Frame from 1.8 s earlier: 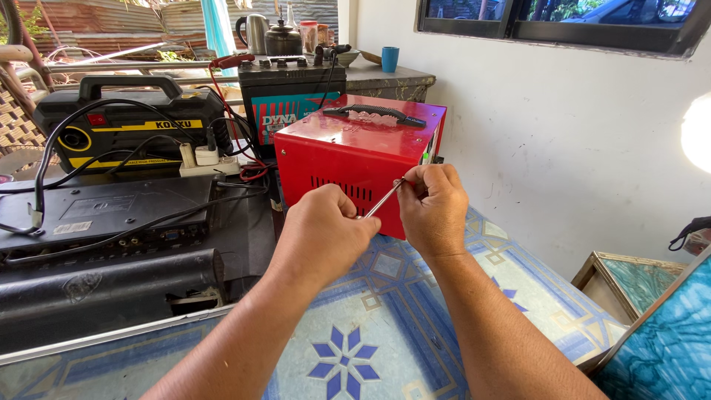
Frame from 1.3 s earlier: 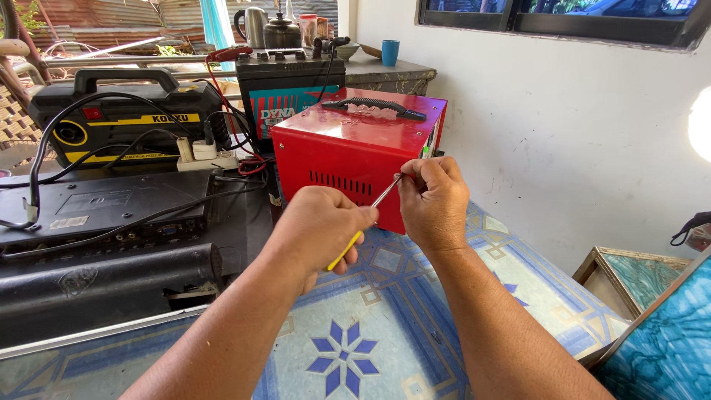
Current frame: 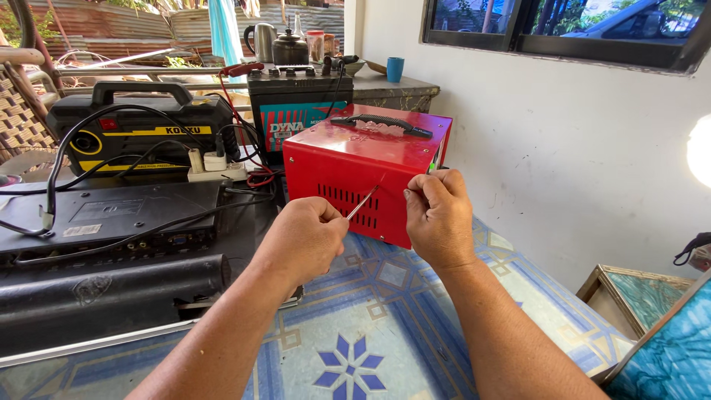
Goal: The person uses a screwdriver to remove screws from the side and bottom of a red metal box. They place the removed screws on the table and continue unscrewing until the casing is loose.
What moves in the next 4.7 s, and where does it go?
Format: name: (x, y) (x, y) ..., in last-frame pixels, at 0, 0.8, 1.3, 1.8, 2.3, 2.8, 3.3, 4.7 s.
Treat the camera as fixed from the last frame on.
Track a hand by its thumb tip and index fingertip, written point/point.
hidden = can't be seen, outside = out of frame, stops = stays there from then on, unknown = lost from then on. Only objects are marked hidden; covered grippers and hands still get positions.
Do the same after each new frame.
yellow-handled screwdriver: (349, 217) (346, 217) (375, 225) (369, 233) (376, 231) (352, 223) (350, 223) (354, 256)
small silver screw: hidden hidden (411, 191) (409, 193) (406, 193) (407, 189) (402, 190) (387, 286)
left hand: (346, 220)/(345, 234) (341, 225)/(339, 235) (372, 233)/(369, 244) (373, 238)/(365, 245) (372, 214)/(380, 230) (349, 223)/(351, 237) (347, 227)/(348, 241) (342, 267)/(339, 271)
right hand: (408, 189)/(411, 189) (409, 189)/(413, 189) (414, 192)/(416, 190) (412, 192)/(414, 192) (408, 191)/(411, 188) (406, 191)/(415, 192) (406, 191)/(410, 190) (394, 290)/(384, 282)

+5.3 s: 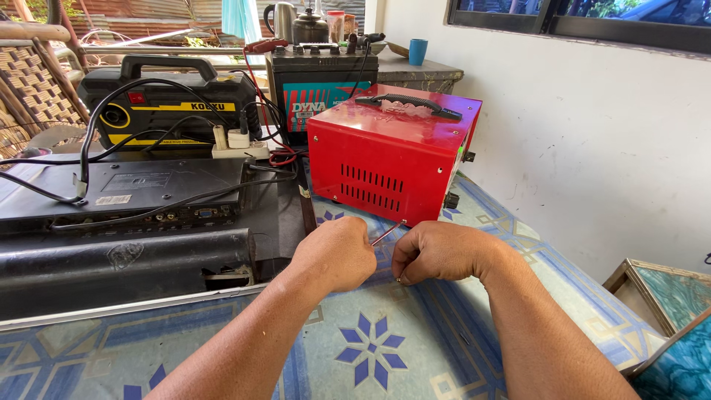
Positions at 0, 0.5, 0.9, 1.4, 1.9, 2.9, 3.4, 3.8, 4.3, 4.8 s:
yellow-handled screwdriver: (374, 242) (376, 240) (373, 240) (373, 243) (375, 242) (379, 240) (384, 236) (387, 236) (379, 247) (377, 242)
left hand: (363, 250)/(358, 252) (362, 254)/(357, 255) (364, 253)/(358, 252) (366, 253)/(360, 253) (369, 259)/(361, 253) (374, 251)/(368, 249) (369, 274)/(370, 262) (378, 280)/(373, 261) (380, 259)/(369, 254) (374, 260)/(364, 248)
right hand: (405, 283)/(398, 277) (421, 228)/(426, 230) (419, 223)/(439, 212) (420, 225)/(428, 218) (422, 224)/(428, 216) (426, 221)/(434, 222) (422, 213)/(428, 220) (421, 214)/(428, 224) (422, 214)/(427, 218) (423, 214)/(429, 217)

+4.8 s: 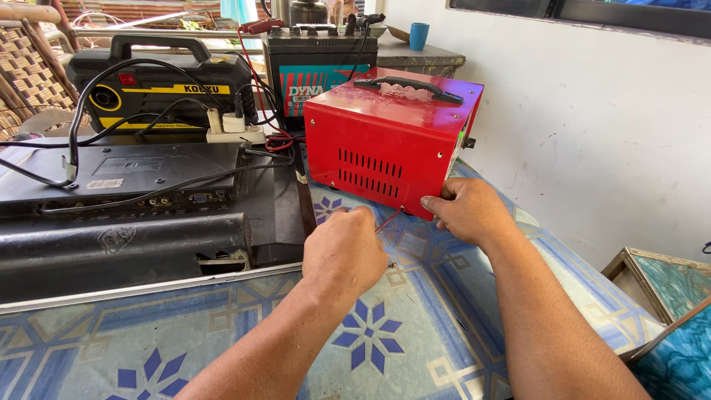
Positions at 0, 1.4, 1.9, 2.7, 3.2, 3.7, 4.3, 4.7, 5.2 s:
left hand: (374, 247)/(364, 235) (367, 241)/(358, 216) (370, 237)/(363, 217) (376, 236)/(357, 213) (365, 236)/(359, 211) (366, 238)/(359, 225) (372, 235)/(358, 233) (360, 238)/(355, 220) (369, 241)/(359, 226)

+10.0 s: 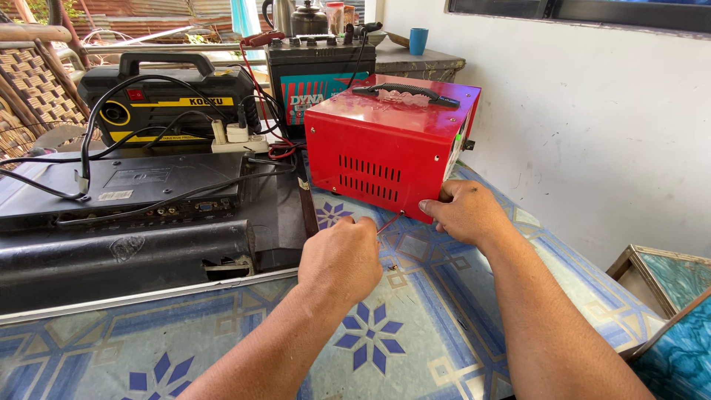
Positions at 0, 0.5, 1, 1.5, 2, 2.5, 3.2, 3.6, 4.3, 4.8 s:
yellow-handled screwdriver: (380, 230) (372, 236) (379, 233) (375, 232) (372, 228) (369, 232) (376, 231) (371, 240) (366, 236) (368, 234)
left hand: (370, 255)/(361, 240) (374, 245)/(358, 246) (378, 240)/(364, 249) (370, 246)/(361, 249) (355, 250)/(355, 242) (355, 260)/(348, 241) (365, 252)/(357, 243) (376, 253)/(356, 233) (382, 245)/(357, 224) (369, 245)/(355, 228)

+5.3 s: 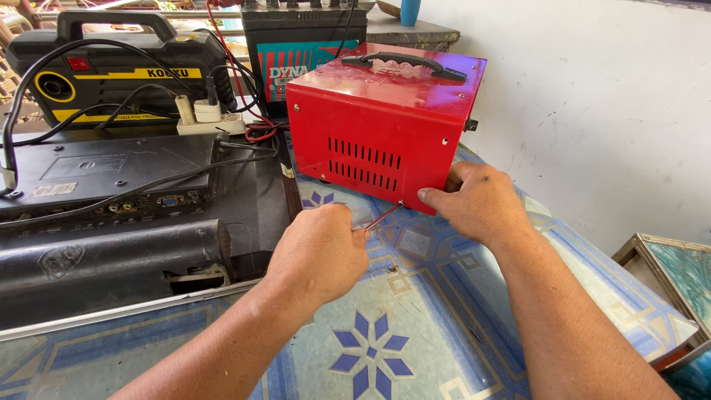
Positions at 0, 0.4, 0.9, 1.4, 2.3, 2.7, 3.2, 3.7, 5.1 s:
red metal box with black handle: (384, 120) (384, 120) (384, 120) (384, 120) (386, 124) (390, 126) (395, 127) (405, 135) (421, 133)
yellow-handled screwdriver: (366, 229) (359, 230) (341, 239) (301, 191) (293, 119) (292, 88) (289, 98) (293, 129) (288, 191)
small silver screw: (401, 202) (401, 202) (391, 227) (383, 273) stops
left hand: (366, 234)/(346, 244) (357, 237)/(338, 253) (337, 245)/(318, 255) (301, 207)/(285, 203) (307, 123)/(307, 145) (301, 87)/(307, 99) (303, 98)/(311, 116) (310, 133)/(304, 160) (287, 208)/(288, 186)
right hand: (423, 194)/(440, 188) (424, 191)/(429, 176) (400, 233)/(396, 228) (404, 223)/(405, 221) (425, 161)/(457, 152) (439, 145)/(443, 127) (475, 140)/(465, 126) (490, 145)/(491, 122) (349, 165)/(363, 103)

